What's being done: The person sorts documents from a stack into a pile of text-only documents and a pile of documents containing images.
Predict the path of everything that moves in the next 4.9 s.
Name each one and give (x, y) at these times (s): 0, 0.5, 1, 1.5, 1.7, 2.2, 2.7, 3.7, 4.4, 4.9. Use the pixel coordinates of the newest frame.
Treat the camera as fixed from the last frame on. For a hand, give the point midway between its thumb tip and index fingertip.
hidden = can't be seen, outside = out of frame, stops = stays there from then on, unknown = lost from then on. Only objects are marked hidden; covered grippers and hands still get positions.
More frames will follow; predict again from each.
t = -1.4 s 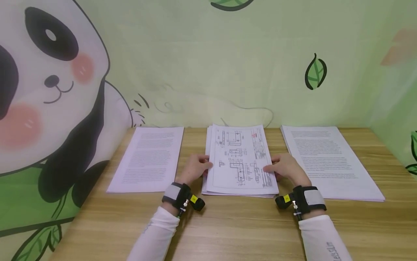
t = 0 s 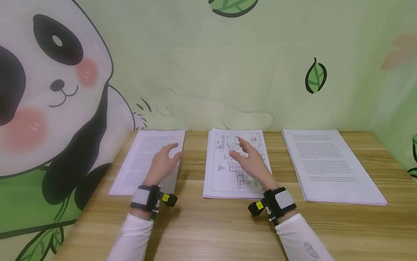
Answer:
text-only sheet: (149, 159) (149, 159) (149, 159) (155, 160) (158, 160) (161, 160) (167, 160) (180, 153) (194, 140) (214, 138)
left hand: (180, 146) (152, 150) (137, 157) (142, 161) (144, 161) (147, 161) (154, 161) (159, 155) (167, 146) (184, 145)
right hand: (230, 143) (201, 149) (182, 159) (178, 162) (180, 160) (186, 158) (187, 158) (194, 157) (214, 149) (231, 148)

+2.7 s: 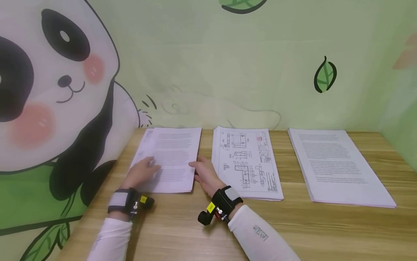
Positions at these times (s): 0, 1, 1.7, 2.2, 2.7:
text-only sheet: (172, 158) (185, 151) (200, 138) (220, 137) hidden
left hand: (159, 159) (164, 153) (172, 144) (189, 144) unknown
right hand: (192, 156) (199, 155) (220, 147) (237, 147) unknown

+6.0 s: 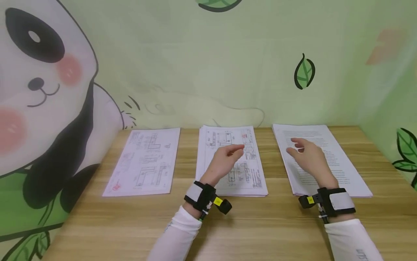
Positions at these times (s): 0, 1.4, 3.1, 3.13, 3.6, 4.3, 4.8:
technical drawing sheet with red stamp: (145, 160) (145, 160) (152, 160) (153, 160) (163, 158) (169, 145) (195, 138)
left hand: (239, 147) (135, 152) (140, 161) (140, 161) (144, 159) (141, 148) (170, 141)
right hand: (281, 143) (189, 154) (178, 158) (179, 158) (179, 163) (192, 152) (218, 142)

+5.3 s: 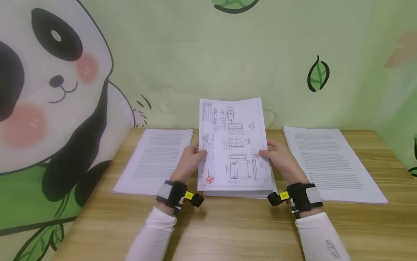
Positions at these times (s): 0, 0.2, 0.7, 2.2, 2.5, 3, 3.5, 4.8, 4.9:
technical drawing sheet with red stamp: (234, 145) (239, 151) (241, 157) (239, 160) stops
text-only sheet: (157, 159) (157, 159) (157, 159) (157, 159) (157, 159) (157, 159) (157, 159) (170, 158) (171, 158)
left hand: (204, 144) (210, 148) (209, 153) (176, 143) (160, 145) (145, 153) (143, 155) (151, 155) (152, 155)
right hand: (252, 145) (257, 148) (259, 154) (237, 143) (220, 146) (198, 154) (186, 158) (188, 161) (189, 162)

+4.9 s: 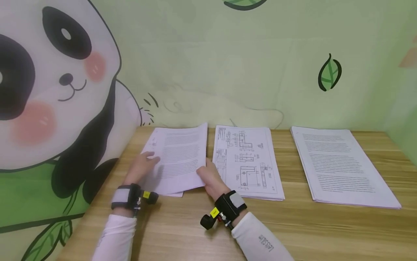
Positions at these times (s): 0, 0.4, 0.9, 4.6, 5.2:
text-only sheet: (178, 157) (183, 146) (193, 138) (335, 163) (338, 164)
left hand: (158, 153) (157, 147) (168, 142) (301, 175) (263, 151)
right hand: (196, 161) (204, 154) (217, 146) (354, 160) (304, 147)

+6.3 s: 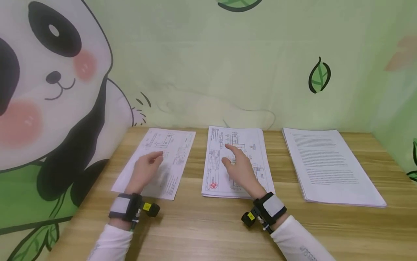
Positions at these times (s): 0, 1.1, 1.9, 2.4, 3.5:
technical drawing sheet: (158, 161) (162, 160) (164, 153) (169, 153) (218, 139)
left hand: (165, 152) (137, 158) (147, 160) (154, 156) (191, 148)
right hand: (220, 149) (179, 161) (188, 158) (188, 158) (237, 145)

